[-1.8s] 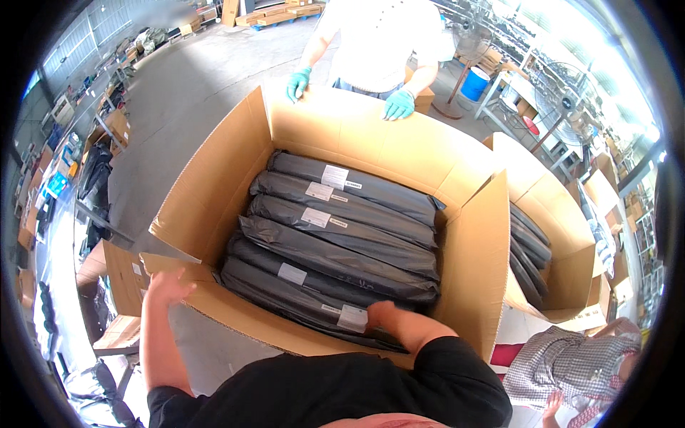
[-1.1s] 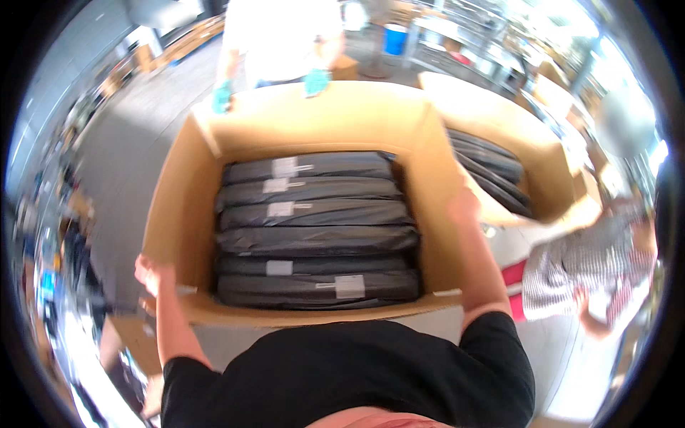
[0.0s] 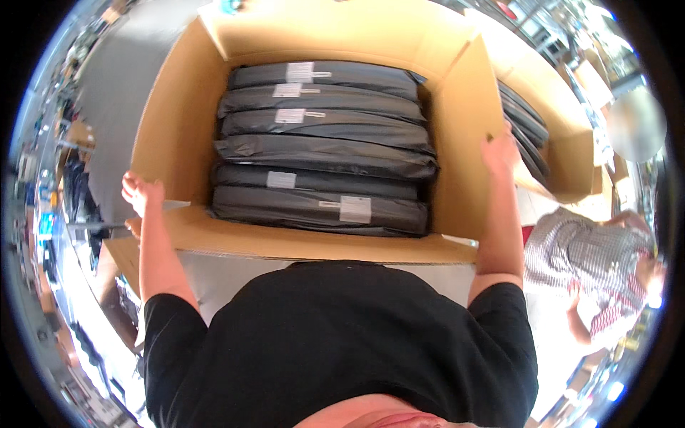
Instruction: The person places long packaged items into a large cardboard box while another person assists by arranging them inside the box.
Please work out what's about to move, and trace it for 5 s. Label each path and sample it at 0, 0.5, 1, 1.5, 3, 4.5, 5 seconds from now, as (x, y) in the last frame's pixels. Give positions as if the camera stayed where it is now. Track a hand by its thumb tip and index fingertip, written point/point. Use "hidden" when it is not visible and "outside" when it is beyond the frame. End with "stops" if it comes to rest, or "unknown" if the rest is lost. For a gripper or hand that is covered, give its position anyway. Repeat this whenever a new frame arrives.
large cardboard box: (321, 134) (340, 138) (334, 135) (331, 144) (278, 189) (291, 166) (349, 123)
left hand: (152, 185)/(128, 174) (150, 183)/(124, 172) (151, 185)/(124, 175) (150, 191)/(123, 180) (131, 211)/(103, 199) (137, 195)/(107, 184) (139, 188)/(117, 179)
right hand: (487, 134)/(505, 127) (482, 138)/(506, 126) (481, 138)/(507, 123) (485, 143)/(510, 130) (521, 163)/(547, 151) (509, 136)/(539, 120) (496, 141)/(524, 124)

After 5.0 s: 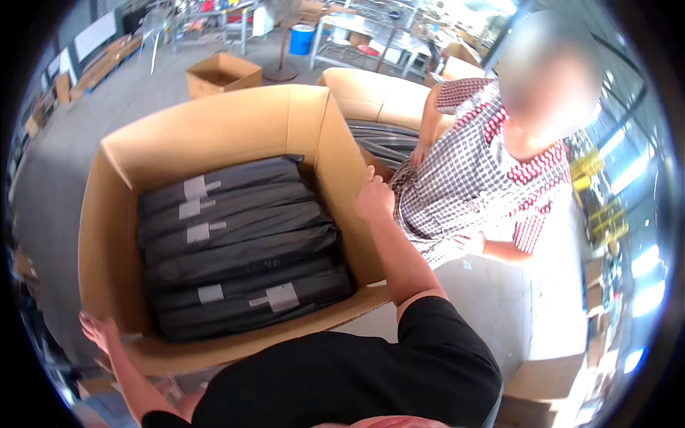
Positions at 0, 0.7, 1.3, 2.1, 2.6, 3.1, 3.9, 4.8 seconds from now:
large cardboard box: (241, 230) (232, 225) (210, 236) (212, 241) (214, 228) (216, 229) (219, 225) (224, 235)
left hand: (102, 322)/(81, 315) (96, 308)/(77, 300) (102, 292)/(80, 285) (111, 291)/(85, 284) (116, 286)/(90, 280) (117, 285)/(93, 276) unknown
right hand: (355, 192)/(373, 167) (341, 189)/(351, 165) (325, 174)/(336, 161) (328, 166)/(341, 146) (320, 166)/(335, 148) (321, 168)/(332, 147) (318, 167)/(332, 147) (319, 172)/(328, 153)

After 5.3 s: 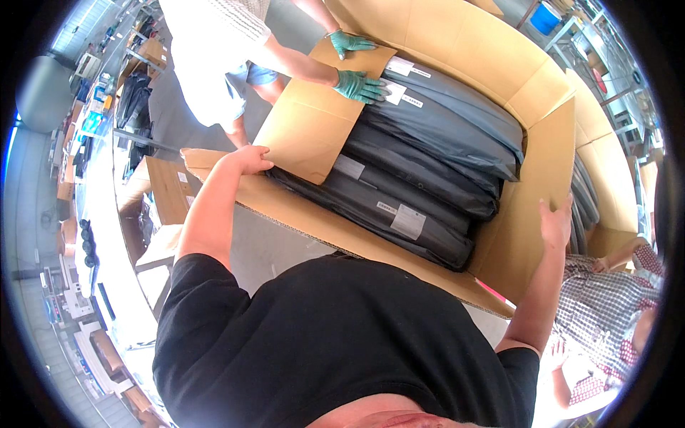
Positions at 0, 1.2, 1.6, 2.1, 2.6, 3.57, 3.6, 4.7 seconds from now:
large cardboard box: (401, 155) (389, 166) (379, 168) stops
long dark gray labeled package: (371, 209) (371, 209) (371, 209) (363, 229) (360, 231) (366, 197) (366, 197) (371, 187)
left hand: (270, 166)/(266, 150) (246, 172)/(239, 154) (240, 155)/(236, 145) (275, 165)/(268, 166) (267, 146)/(251, 159) (257, 131)/(269, 140) (258, 131)/(269, 141) (280, 123)/(258, 127)
right hand: (545, 202)/(568, 193) (553, 225)/(581, 218) (548, 223)/(575, 210) (458, 252)/(469, 260) (471, 248)/(471, 259) (490, 235)/(476, 232) (489, 236)/(475, 231) (475, 231)/(482, 247)

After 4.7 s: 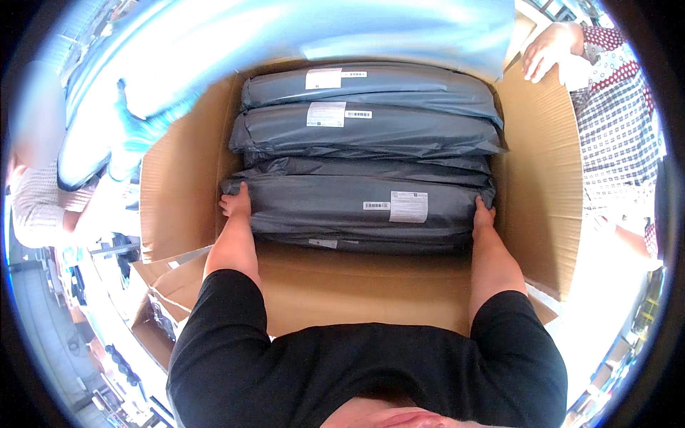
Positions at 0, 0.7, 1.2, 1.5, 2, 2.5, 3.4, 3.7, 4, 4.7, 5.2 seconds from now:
large cardboard box: (362, 177) (362, 177) (362, 177) (362, 177) (353, 161) (362, 161) (366, 170) (366, 170) (363, 183) (360, 204) (372, 220)
left hand: (243, 183)/(225, 195) (303, 305)/(286, 282) (279, 292)/(267, 263) (281, 347)/(257, 310) (281, 327)/(263, 305) (275, 328)/(260, 309) (225, 306)/(200, 275) (145, 200)/(150, 200) (191, 203)/(185, 194) (183, 266)/(163, 259) (171, 276)/(178, 274)
right hand: (479, 196)/(492, 207) (501, 163)/(509, 156) (431, 188)/(437, 151) (433, 195)/(436, 161) (439, 222)/(425, 186) (430, 270)/(409, 254) (408, 180)/(399, 149) (515, 147)/(527, 110) (555, 165)/(573, 136) (564, 160)/(575, 138) (571, 159)/(568, 154)

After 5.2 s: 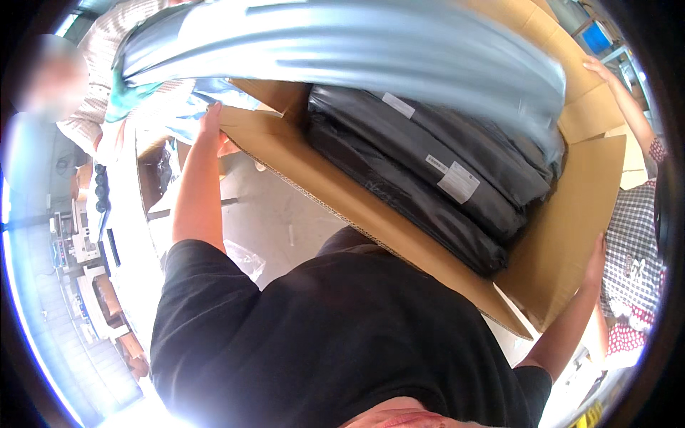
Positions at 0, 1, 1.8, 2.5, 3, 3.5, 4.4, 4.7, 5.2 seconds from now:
large cardboard box: (428, 160) (426, 150) (438, 143) (432, 143) (432, 146) (431, 142) (437, 134) (438, 129) (424, 169)
left hand: (219, 103)/(225, 106) (224, 101)/(229, 102) (354, 141)/(358, 135) (299, 185)/(306, 140) (370, 112)/(381, 71) (371, 113)/(376, 90) (332, 137)/(341, 110) (298, 154)/(311, 125) (341, 92)/(338, 76)
right hand: (601, 235)/(599, 234) (604, 250)/(588, 242) (477, 192)/(500, 176) (479, 192)/(499, 177) (501, 215)/(503, 172) (482, 238)/(487, 185) (471, 228)/(491, 184) (484, 214)/(497, 170) (522, 258)/(540, 240)

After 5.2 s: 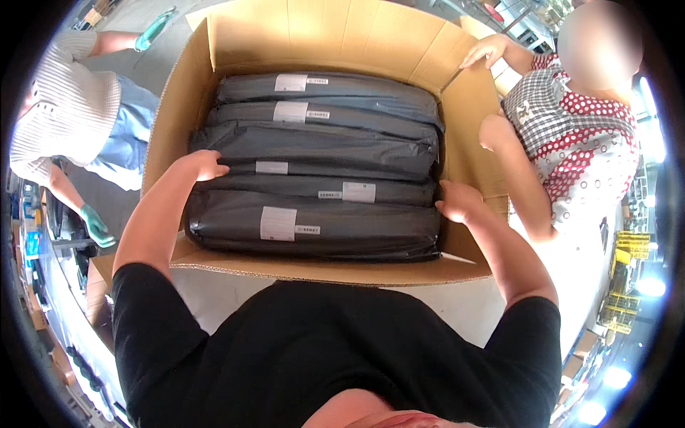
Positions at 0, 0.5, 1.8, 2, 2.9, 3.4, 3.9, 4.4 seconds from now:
long dark gray labeled package: (312, 226) (312, 227) (322, 142) stops
left hand: (228, 176)/(218, 163) (204, 219)/(196, 225) (196, 185)/(187, 186) (211, 237)/(208, 221) (246, 251)/(236, 240) (277, 258)/(269, 256) (283, 225)/(275, 238) (261, 235)/(260, 244)
right hand: (441, 204)/(447, 182) (418, 212)/(437, 210) (447, 180)/(446, 184) (416, 231)/(423, 228) (400, 255)/(404, 233) (406, 256)/(407, 227) (409, 249)/(408, 226) (410, 252)/(408, 227)

